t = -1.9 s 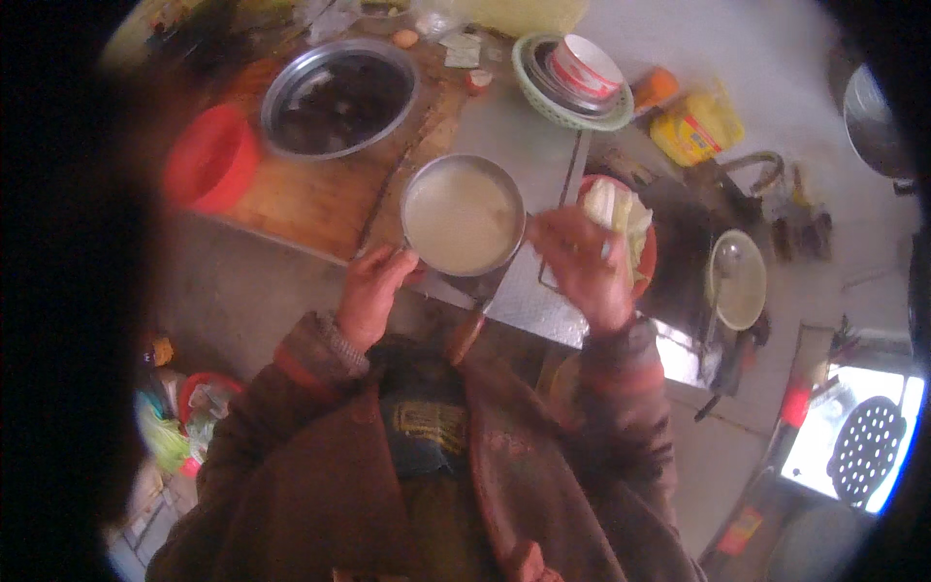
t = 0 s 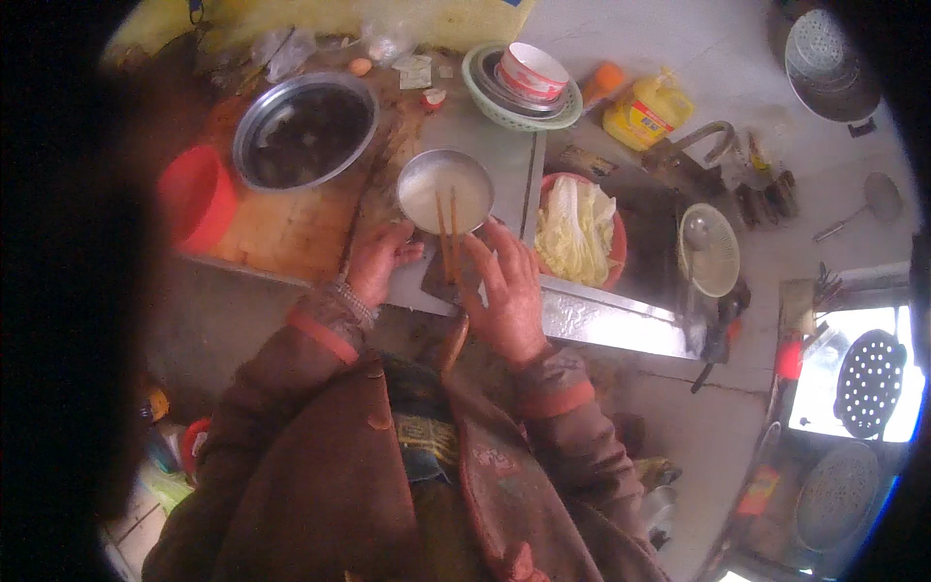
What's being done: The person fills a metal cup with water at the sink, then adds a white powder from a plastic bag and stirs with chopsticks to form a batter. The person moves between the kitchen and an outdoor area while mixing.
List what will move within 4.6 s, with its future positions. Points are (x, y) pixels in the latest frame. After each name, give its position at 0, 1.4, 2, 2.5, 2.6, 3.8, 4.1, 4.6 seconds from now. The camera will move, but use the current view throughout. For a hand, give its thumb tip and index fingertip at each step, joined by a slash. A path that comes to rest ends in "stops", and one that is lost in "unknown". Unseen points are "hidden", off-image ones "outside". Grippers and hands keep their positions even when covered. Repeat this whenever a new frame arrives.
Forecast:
left hand: (406, 224)/(412, 228) (317, 551)/(323, 553) (288, 562)/(285, 548) (256, 575)/(258, 569) outside/(252, 579) (252, 570)/(255, 560) (249, 577)/(249, 566) outside/(257, 569)
right hand: (474, 280)/(474, 237) (382, 469)/(383, 466) (283, 538)/(283, 531) (243, 566)/(237, 555) (242, 579)/(239, 568) (232, 559)/(240, 552) (237, 573)/(237, 561) (249, 577)/(249, 564)

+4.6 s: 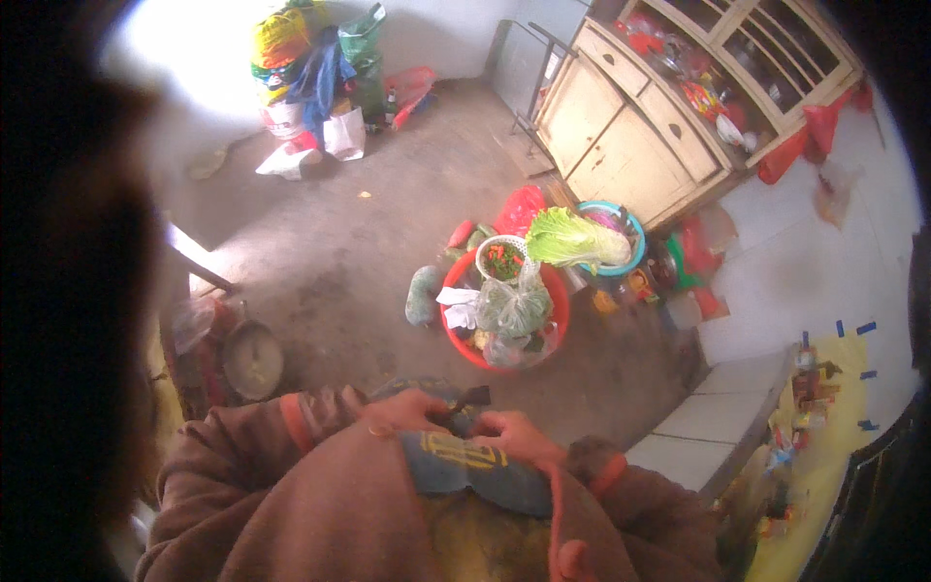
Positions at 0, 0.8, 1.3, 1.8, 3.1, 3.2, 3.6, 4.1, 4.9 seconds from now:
left hand: (447, 440)/(455, 423) (463, 437)/(460, 420) (475, 436)/(466, 422) (459, 433)/(449, 420) (387, 349)/(388, 369) (356, 337)/(364, 358) (323, 451)/(315, 452) (293, 483)/(285, 488) (278, 499)/(273, 505)
right hand: (465, 445)/(470, 437) (480, 438)/(475, 406) (492, 444)/(490, 425) (478, 439)/(475, 426) (556, 393)/(544, 400) (567, 406)/(556, 418) (546, 492)/(544, 499) (519, 506)/(518, 508) (511, 501)/(511, 499)

